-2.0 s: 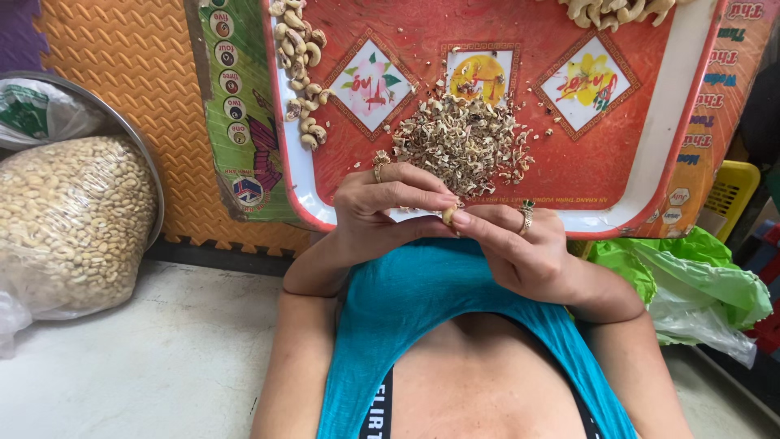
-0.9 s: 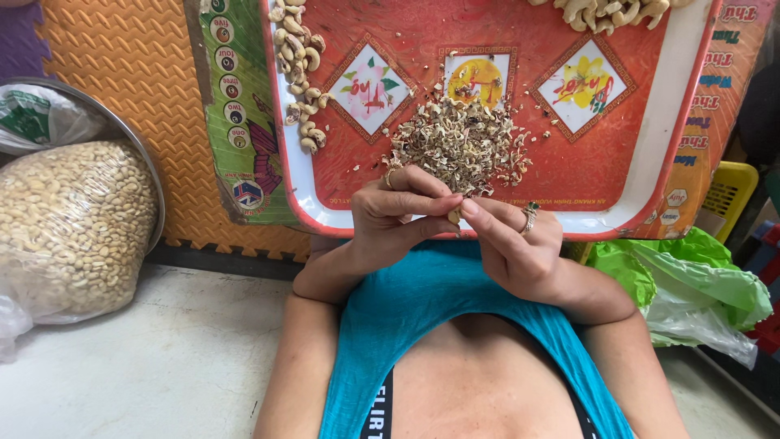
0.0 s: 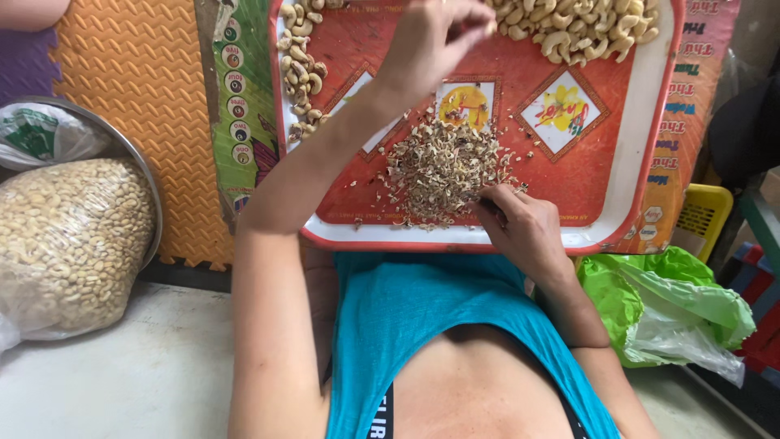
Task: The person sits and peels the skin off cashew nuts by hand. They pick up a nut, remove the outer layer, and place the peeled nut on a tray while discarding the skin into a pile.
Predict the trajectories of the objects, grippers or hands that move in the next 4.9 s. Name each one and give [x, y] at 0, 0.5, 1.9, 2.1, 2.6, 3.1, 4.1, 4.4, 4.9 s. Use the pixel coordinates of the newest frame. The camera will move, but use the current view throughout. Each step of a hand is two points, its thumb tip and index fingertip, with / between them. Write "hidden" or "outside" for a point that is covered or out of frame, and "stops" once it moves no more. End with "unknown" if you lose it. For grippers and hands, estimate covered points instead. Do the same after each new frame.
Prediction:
cashew nut: hidden hidden [420, 194] [417, 197] [426, 205] [427, 214] [422, 202] [419, 207] [423, 199]
small peeling knife: [490, 206] [493, 197] [450, 212] [457, 218] [446, 226] [448, 228] [433, 211] [434, 209] [437, 205]
left hand: [492, 31]/[496, 18] [389, 22]/outside [415, 205]/[417, 176] [411, 201]/[416, 180] [413, 214]/[416, 197] [414, 225]/[415, 205] [420, 221]/[407, 200] [422, 228]/[400, 213] [423, 222]/[401, 201]
right hand: [474, 205]/[480, 199] [478, 202]/[483, 186] [466, 220]/[451, 186] [470, 225]/[455, 191] [451, 231]/[435, 189] [453, 236]/[442, 200] [449, 217]/[430, 200] [445, 217]/[419, 204] [447, 213]/[434, 187]

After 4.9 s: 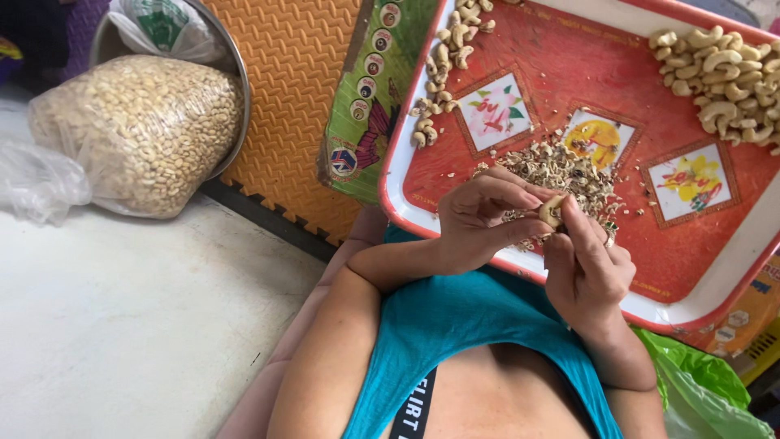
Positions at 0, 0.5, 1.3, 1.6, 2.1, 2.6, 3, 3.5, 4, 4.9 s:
cashew nut: [551, 210] [552, 202] [543, 210] [546, 222] [545, 227] [542, 219] [535, 222] [533, 216] [538, 223] [529, 214]
small peeling knife: [559, 221] [564, 218] [569, 235] hidden hidden hidden [572, 264] [557, 243] stops
left hand: [546, 231]/[533, 203] [547, 222]/[535, 202] [532, 229]/[537, 197] [534, 238]/[545, 208] [532, 241]/[545, 214] [525, 225]/[538, 200] [519, 224]/[533, 206] [528, 222]/[534, 203] [525, 224]/[531, 211] [524, 214]/[527, 198]
right hand: [563, 232]/[564, 203] [569, 222]/[563, 197] [580, 250]/[579, 213] [560, 254]/[555, 216] [557, 247]/[545, 220] [571, 260]/[564, 229] [551, 262]/[566, 214] [556, 250]/[554, 213] [554, 244]/[543, 213] [559, 247]/[552, 215]

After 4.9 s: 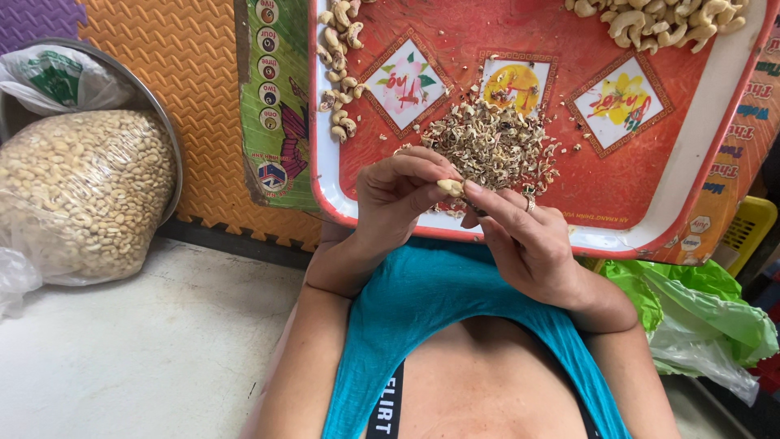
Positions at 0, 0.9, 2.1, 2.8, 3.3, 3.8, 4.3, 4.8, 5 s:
cashew nut: [450, 188] [455, 190] [470, 194] [468, 188] [460, 196] [460, 196] [460, 195] [464, 198] [467, 198]
small peeling knife: [477, 211] [492, 203] hidden [490, 201] hidden hidden hidden hidden hidden
left hand: [446, 189]/[443, 172] [447, 194]/[447, 178] [461, 191]/[470, 175] [466, 202]/[473, 173] [461, 210]/[459, 185] [460, 210]/[456, 187] [463, 212]/[455, 183] [466, 217]/[463, 186] [460, 209]/[468, 180]
right hand: [485, 215]/[465, 186] [504, 209]/[484, 185] [513, 209]/[482, 184] [511, 214]/[489, 184] [492, 216]/[464, 191] [497, 213]/[468, 191] [489, 223]/[469, 194] [497, 221]/[481, 195] [498, 218]/[480, 191]

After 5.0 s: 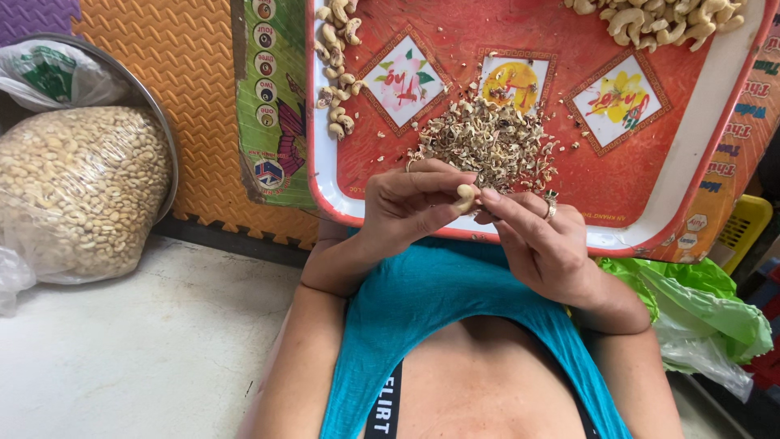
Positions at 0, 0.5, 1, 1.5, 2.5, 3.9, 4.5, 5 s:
cashew nut: [466, 196] [473, 202] [475, 196] [470, 196] [476, 181] hidden hidden hidden
small peeling knife: hidden hidden hidden hidden [492, 212] [536, 188] [550, 186] [539, 184]
right hand: [497, 217]/[479, 189] [519, 211]/[483, 191] [511, 206]/[489, 182] [505, 209]/[477, 187] [494, 219]/[481, 189] [524, 183]/[528, 172] [536, 179]/[541, 177] [521, 187]/[523, 163]

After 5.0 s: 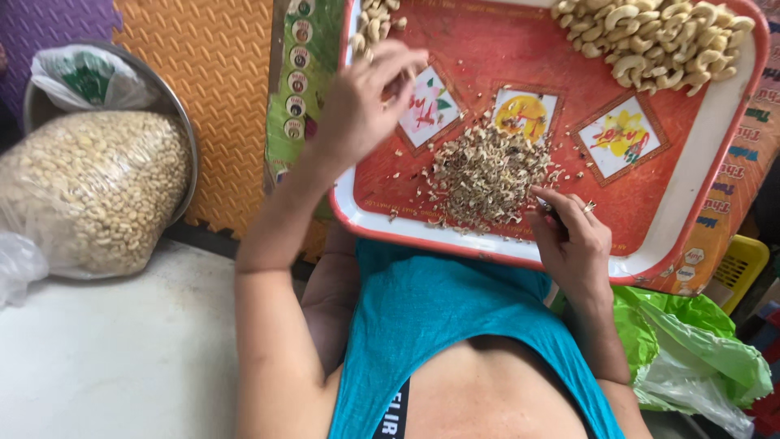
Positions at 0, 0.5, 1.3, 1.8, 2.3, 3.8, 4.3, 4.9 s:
cashew nut: [411, 72] [501, 205] [491, 217] [488, 219] [486, 225] [488, 227] [494, 230] [498, 224]
small peeling knife: [550, 211] [511, 225] hidden hidden hidden hidden hidden hidden
left hand: [412, 80]/[420, 60] [495, 218]/[511, 183] [491, 237]/[497, 202] [488, 237]/[492, 208] [489, 244]/[490, 218] [487, 243]/[495, 210] [488, 235]/[500, 216] [495, 237]/[494, 213]
right hand: [533, 213]/[536, 190] [524, 232]/[508, 207] [523, 237]/[502, 213] [521, 240]/[495, 218] [516, 237]/[494, 218] [510, 240]/[494, 221] [513, 244]/[503, 220] [511, 238]/[503, 209]

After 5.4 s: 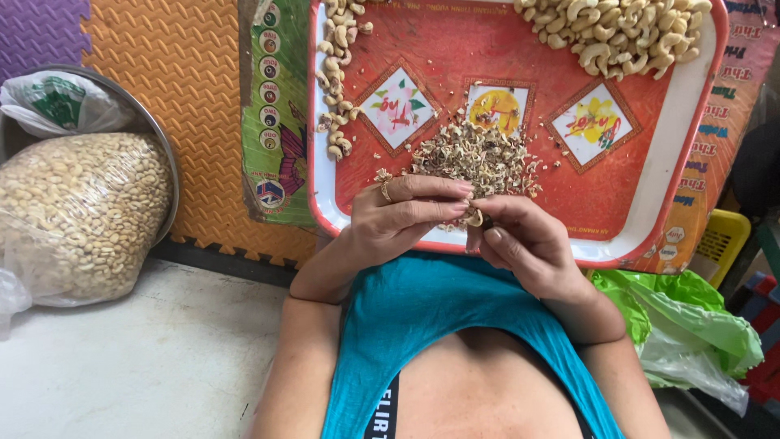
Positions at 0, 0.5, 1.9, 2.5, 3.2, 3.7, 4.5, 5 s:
cashew nut: [473, 217] [444, 180] [463, 218] [464, 215] [460, 212] [464, 218] [463, 225] [464, 229]
left hand: [462, 216]/[470, 210] [437, 188]/[447, 161] [457, 226]/[471, 198] [458, 227]/[470, 196] [469, 230]/[464, 194] [466, 232]/[471, 198] [469, 236]/[475, 202] [468, 240]/[470, 214]
right hand: [493, 231]/[477, 202] [519, 198]/[496, 163] [489, 234]/[462, 218] [497, 232]/[478, 211] [495, 232]/[468, 213] [489, 234]/[468, 212] [491, 235]/[472, 214] [484, 236]/[468, 213]

